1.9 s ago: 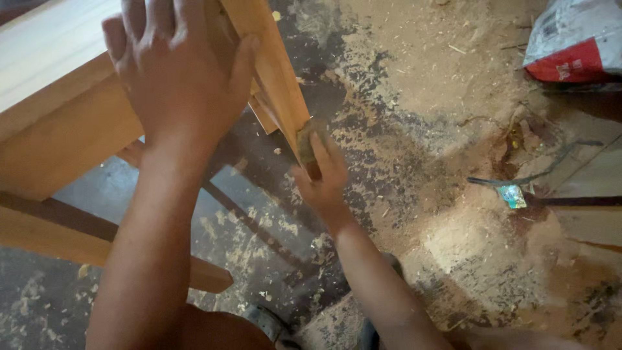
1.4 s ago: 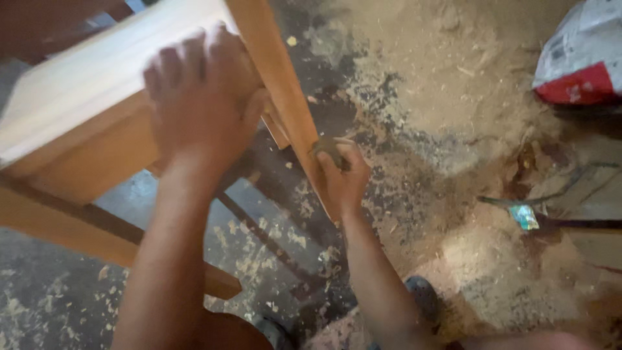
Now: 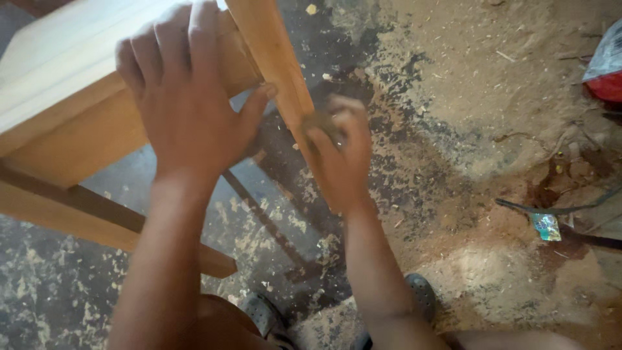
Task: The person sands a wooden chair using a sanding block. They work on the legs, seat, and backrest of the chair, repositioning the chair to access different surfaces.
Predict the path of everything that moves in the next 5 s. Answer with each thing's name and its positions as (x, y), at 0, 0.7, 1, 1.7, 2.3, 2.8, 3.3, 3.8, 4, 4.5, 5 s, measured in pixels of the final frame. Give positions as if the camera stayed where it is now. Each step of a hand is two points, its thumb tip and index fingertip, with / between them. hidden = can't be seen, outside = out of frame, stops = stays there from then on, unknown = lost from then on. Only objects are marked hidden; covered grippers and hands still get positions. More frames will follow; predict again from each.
wooden chair with slatted backrest: (97, 112) (92, 114) (89, 109) (82, 107) (85, 111) (83, 101) (107, 119) (141, 135) (135, 131) (127, 133) (123, 134)
small dark sanding block: (322, 131) (304, 73) (317, 120) (310, 93) (320, 104) (310, 63) (359, 142) (346, 168) (344, 173) (340, 180) (337, 179)
left hand: (266, 98)/(201, 12) (268, 88)/(200, 13) (268, 89)/(203, 14) (265, 93)/(201, 12) (267, 92)/(207, 10) (273, 93)/(210, 11) (263, 101)/(210, 17) (261, 106)/(215, 23) (254, 103)/(215, 24) (252, 103)/(214, 24) (251, 102)/(215, 19)
right hand: (311, 122)/(318, 126) (299, 85)/(317, 93) (302, 110)/(317, 115) (298, 94)/(315, 99) (306, 99)/(324, 101) (305, 70)/(325, 80) (359, 151)/(374, 135) (344, 172)/(355, 149) (342, 174)/(339, 153) (342, 180)/(346, 153) (340, 172)/(341, 148)

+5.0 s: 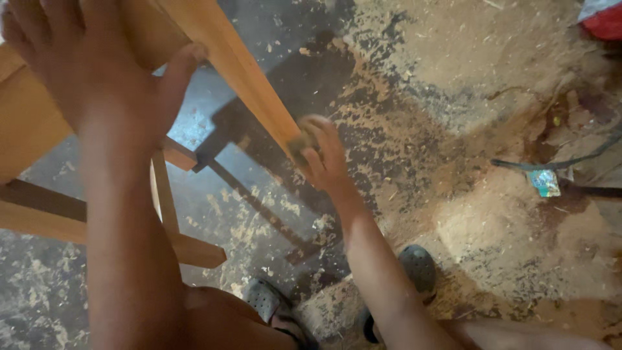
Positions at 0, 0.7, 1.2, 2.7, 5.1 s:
wooden chair with slatted backrest: (34, 112) (34, 107) (31, 104) outside hidden
small dark sanding block: (302, 147) (283, 104) (283, 112) (286, 133) (309, 159)
left hand: (180, 69)/outside (180, 65)/outside (179, 68)/outside (191, 46)/outside unknown
right hand: (304, 139)/(302, 113) (289, 116)/(293, 89) (288, 121)/(293, 95) (288, 134)/(289, 109) (307, 166)/(317, 136)

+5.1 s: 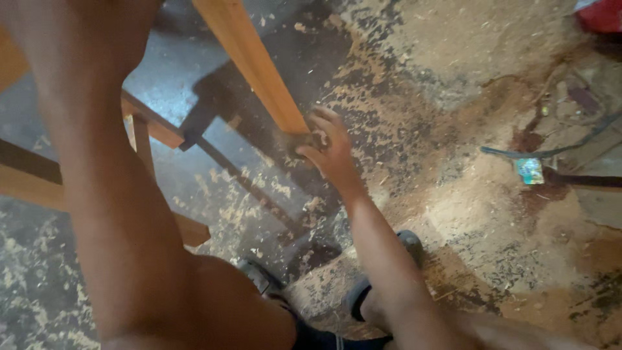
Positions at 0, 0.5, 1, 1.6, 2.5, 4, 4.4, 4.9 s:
small dark sanding block: (299, 141) (354, 91) (283, 110) (251, 83) (238, 41) (244, 49) (226, 23) (232, 29)
right hand: (297, 148)/(308, 118) (346, 94)/(349, 93) (281, 105)/(287, 83) (255, 79)/(263, 60) (236, 36)/(244, 53) (238, 32)/(249, 46) (221, 20)/(244, 36) (225, 22)/(242, 36)

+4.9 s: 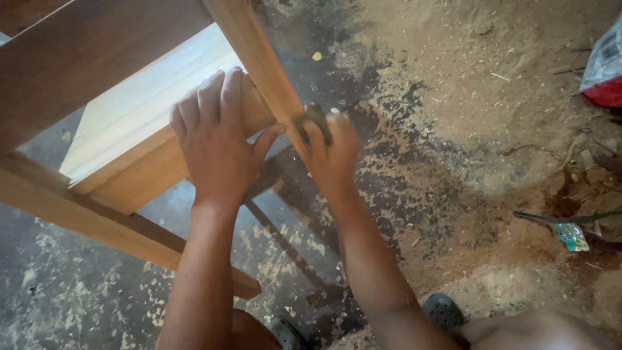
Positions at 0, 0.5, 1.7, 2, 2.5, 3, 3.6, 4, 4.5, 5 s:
small dark sanding block: (312, 122) (320, 135) (316, 126) (331, 156) (334, 158) (334, 157) (320, 132) (326, 142) (318, 134) (315, 131)
right hand: (308, 119)/(318, 127) (313, 126)/(323, 136) (315, 127)/(324, 135) (326, 147)/(336, 157) (329, 149)/(335, 156) (328, 149)/(333, 156) (319, 131)/(327, 141) (321, 137)/(326, 145) (315, 132)/(323, 143) (313, 132)/(322, 143)

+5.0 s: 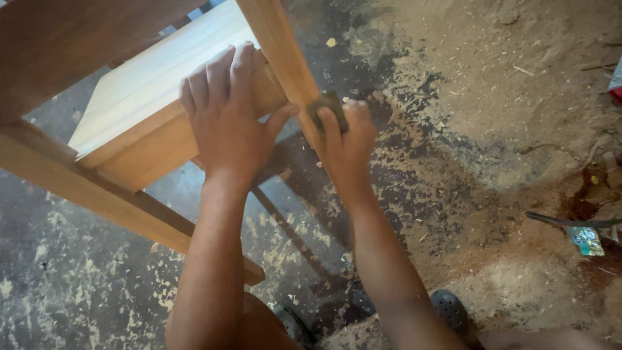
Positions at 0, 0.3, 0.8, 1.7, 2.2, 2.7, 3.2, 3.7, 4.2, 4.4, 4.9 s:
wooden chair with slatted backrest: (163, 124) (157, 123) (154, 116) (150, 113) (170, 114) (84, 22) hidden hidden hidden hidden hidden
small dark sanding block: (327, 112) (339, 136) (361, 175) (352, 156) outside hidden hidden hidden hidden hidden hidden
left hand: (294, 110)/(246, 46) (295, 107)/(246, 42) (293, 107)/(250, 43) (293, 107)/(253, 38) (299, 117)/(262, 48) (258, 98)/outside unknown
right hand: (324, 112)/(333, 124) (333, 126)/(340, 135) (351, 169)/(360, 173) (351, 152)/(356, 157) outside/(463, 11) unknown

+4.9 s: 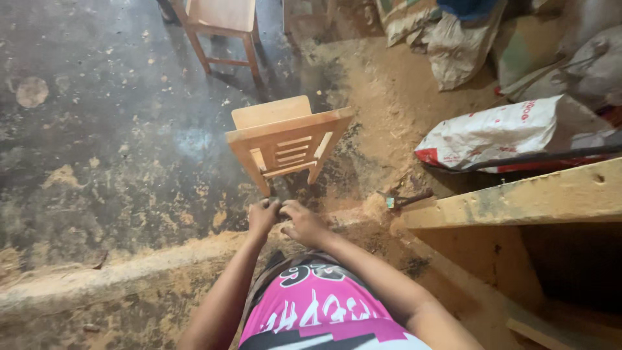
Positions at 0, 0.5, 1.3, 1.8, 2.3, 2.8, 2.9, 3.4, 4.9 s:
wooden chair with slatted backrest: (287, 139) (287, 139) (261, 138) (277, 146) (282, 154) (269, 142) (269, 140) (268, 128) (267, 123)
small dark sanding block: (276, 207) (272, 180) (279, 163) (276, 160) (266, 162) (267, 150) (267, 149) (272, 140) (289, 128)
left hand: (277, 203)/(279, 207) (269, 181)/(277, 183) (265, 149)/(258, 131) (263, 144)/(259, 124) (258, 141)/(253, 122) (254, 128)/(247, 111) (253, 128)/(247, 109) (253, 113)/(246, 94) (252, 107)/(244, 88)
right hand: (283, 227)/(283, 210) (285, 194)/(279, 182) (274, 176)/(270, 163) (270, 170)/(267, 164) (263, 179)/(265, 156) (264, 159)/(259, 145) (263, 157)/(259, 145) (269, 148)/(269, 134) (282, 132)/(285, 130)

